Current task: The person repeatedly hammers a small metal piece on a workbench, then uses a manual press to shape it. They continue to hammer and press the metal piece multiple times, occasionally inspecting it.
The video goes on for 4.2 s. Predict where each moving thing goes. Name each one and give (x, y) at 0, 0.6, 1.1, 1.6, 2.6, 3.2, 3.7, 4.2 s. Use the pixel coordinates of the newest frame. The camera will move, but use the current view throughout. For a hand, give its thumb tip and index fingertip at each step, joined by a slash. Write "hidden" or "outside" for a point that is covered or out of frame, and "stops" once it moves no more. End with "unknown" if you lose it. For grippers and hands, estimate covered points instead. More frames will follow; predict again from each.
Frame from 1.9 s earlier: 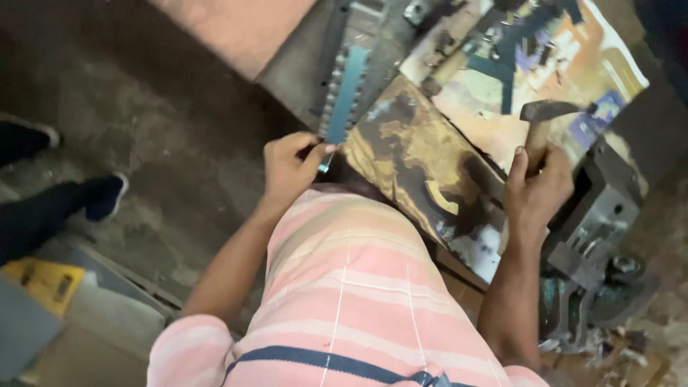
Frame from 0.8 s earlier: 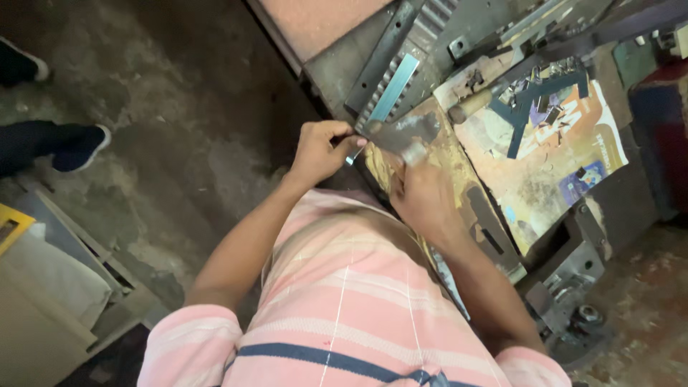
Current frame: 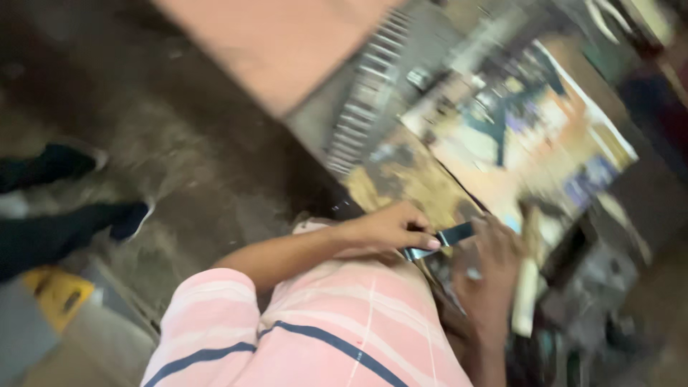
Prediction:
blue steel strip: (446, 238) (464, 240) (463, 242) (464, 259) (461, 248) (464, 258) (530, 254) (594, 306)
curved wooden template: (459, 240) (459, 240) (460, 242) (463, 244) (454, 241) (459, 243) (450, 242) (440, 240)
thin dark scribing blade: (522, 260) (522, 260) (522, 260) (522, 260) (474, 258) (498, 261) (496, 272) (494, 283)
left hand: (439, 246)/(428, 244) (445, 245)/(471, 206) (449, 246)/(465, 239) (449, 246)/(459, 239) (452, 246)/(462, 240) (455, 250)/(464, 239) (523, 281)/(525, 271) (585, 298)/(602, 309)
right hand: (465, 258)/(477, 230) (472, 255)/(478, 241) (457, 250)/(470, 240) (461, 282)/(471, 275) (458, 260)/(465, 253) (491, 269)/(500, 261) (499, 293)/(517, 290) outside

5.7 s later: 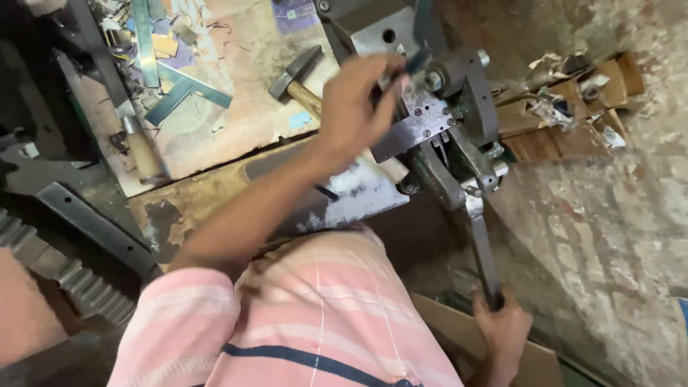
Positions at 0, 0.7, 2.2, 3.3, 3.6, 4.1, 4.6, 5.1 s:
hammer with white-wrapped wooden handle: (316, 105) (316, 105) (316, 105) (300, 72) (290, 72) (110, 40) outside outside
blue steel strip: (412, 65) (298, 206) (212, 240) (45, 278) outside outside outside outside
curved wooden template: (275, 225) (275, 225) (218, 242) outside outside outside hidden hidden
steel press lever: (483, 256) outside stops
left hand: (398, 86)/(394, 71) (258, 243)/(260, 222) (205, 261)/(200, 248) (47, 317)/(18, 303) outside outside outside outside
right hand: (476, 285)/(497, 287) (311, 220)/(310, 208) (228, 244)/(205, 238) (284, 83)/(297, 60) (276, 83)/(292, 63) (79, 40)/(115, 14) outside outside

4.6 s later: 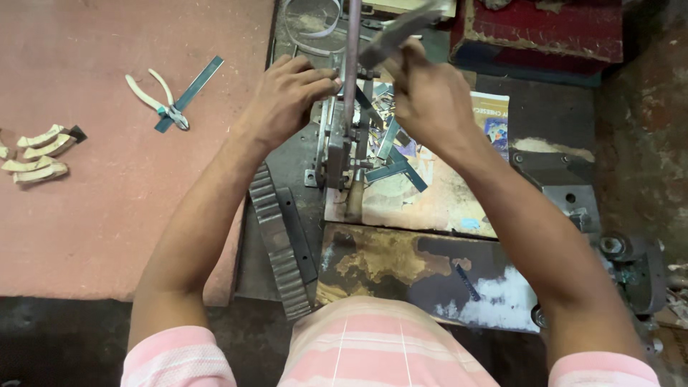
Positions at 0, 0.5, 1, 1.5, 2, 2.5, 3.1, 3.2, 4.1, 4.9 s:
hammer with white-wrapped wooden handle: (400, 65) (386, 72) (379, 82) (379, 73) (374, 89) (469, 235) (475, 264) stops
blue steel strip: (360, 97) (354, 91) (353, 100) (352, 91) (354, 98) (292, 246) (428, 293) (427, 294) (424, 307) (434, 313)
curved wooden template: hidden hidden hidden hidden hidden (248, 265) (422, 309) (412, 309) (421, 298) (427, 305)
left hand: (316, 99)/(335, 85) (312, 95)/(335, 86) (313, 97)/(336, 88) (324, 86)/(328, 75) (320, 83)/(326, 74) (241, 265)/(241, 263) (420, 304)/(413, 288) (419, 318)/(413, 280) (414, 310)/(413, 292) (425, 316)/(426, 303)
right hand: (408, 88)/(407, 66) (399, 91)/(391, 74) (403, 107)/(393, 85) (397, 98)/(391, 73) (395, 112)/(385, 94) (462, 237)/(464, 229) (441, 307)/(436, 293) (439, 307)/(436, 292) (432, 312)/(434, 287) (456, 301)/(460, 295)

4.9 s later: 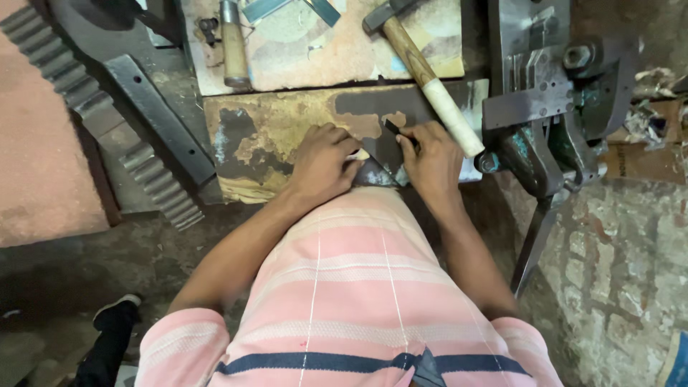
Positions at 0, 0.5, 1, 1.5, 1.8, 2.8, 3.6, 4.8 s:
blue steel strip: (371, 158) (373, 161) (372, 157) (374, 162) (374, 160) (543, 44) (526, 53) (390, 139)
thin dark scribing blade: (400, 133) (413, 140) (400, 137) (412, 128) stops
steel press lever: (534, 245) (534, 245) (534, 245) (534, 245) (534, 245) (503, 264) (506, 289) (535, 260)
left hand: (360, 164)/(361, 147) (360, 163)/(359, 147) (360, 163)/(361, 148) (361, 165)/(359, 153) (363, 164)/(361, 150) (530, 57)/(536, 39) (507, 48)/(524, 49) (330, 164)/(318, 122)
right hand: (399, 137)/(405, 129) (412, 150)/(404, 132) (391, 140)/(389, 141) (401, 138)/(401, 137) (396, 166)/(401, 150) (489, 292)/(503, 297) (510, 324)/(524, 340) (404, 168)/(406, 151)

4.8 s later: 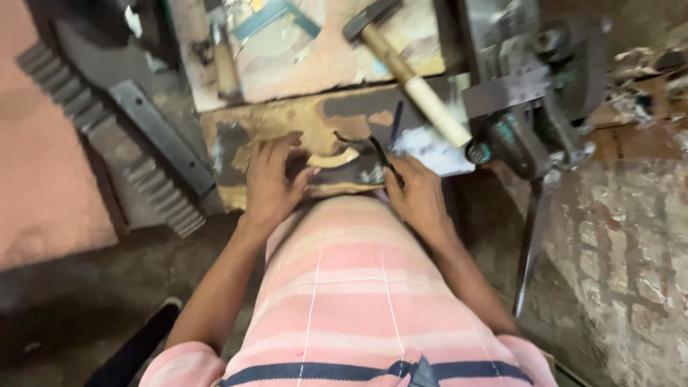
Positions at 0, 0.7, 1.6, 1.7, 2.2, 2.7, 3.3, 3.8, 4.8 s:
blue steel strip: (372, 144) (340, 159) (327, 169) (315, 166) (255, 212) (211, 218) (315, 186) (304, 166) (317, 149)
curved wooden template: (333, 160) (326, 170) (293, 177) (275, 178) (163, 266) (147, 277) (290, 210) (296, 194) (272, 170)
green pen: hidden hidden hidden hidden (231, 26) (327, 39) (410, 147) (416, 146) (309, 46)
left hand: (315, 171)/(300, 132) (319, 178)/(312, 164) (303, 179)/(297, 159) (290, 179)/(281, 160) (199, 250)/(172, 245) (207, 255)/(170, 245) (303, 202)/(290, 180) (308, 190)/(295, 168) (301, 170)/(286, 148)
right hand: (387, 171)/(387, 154) (341, 173)/(352, 151) (325, 177)/(312, 160) (312, 175)/(293, 160) (198, 86)/(208, 71) (279, 91)/(282, 78) (321, 181)/(331, 171) (326, 157)/(339, 149) (342, 139)/(336, 127)

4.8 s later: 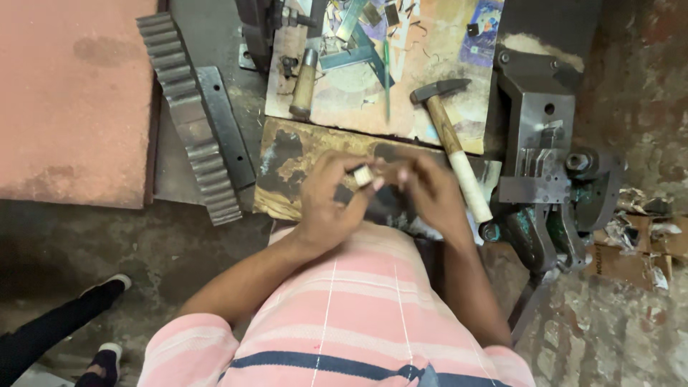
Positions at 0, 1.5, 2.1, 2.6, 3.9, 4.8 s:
blue steel strip: (371, 172) (319, 169) stops
curved wooden template: (363, 175) (397, 186) (397, 181) (397, 173) (396, 176) (393, 169)
thin dark scribing blade: hidden (434, 172) (436, 179) (424, 164) (423, 167) (400, 170)
left hand: (375, 184)/(372, 162) (382, 173)/(389, 159) (395, 185)/(388, 167) (393, 179)/(390, 158) (393, 179)/(390, 162) (384, 173)/(386, 160)
right hand: (402, 171)/(397, 160) (430, 180)/(437, 178) (410, 191)/(418, 179) (405, 186)/(411, 181) (402, 191)/(410, 186) (397, 186)/(399, 178)

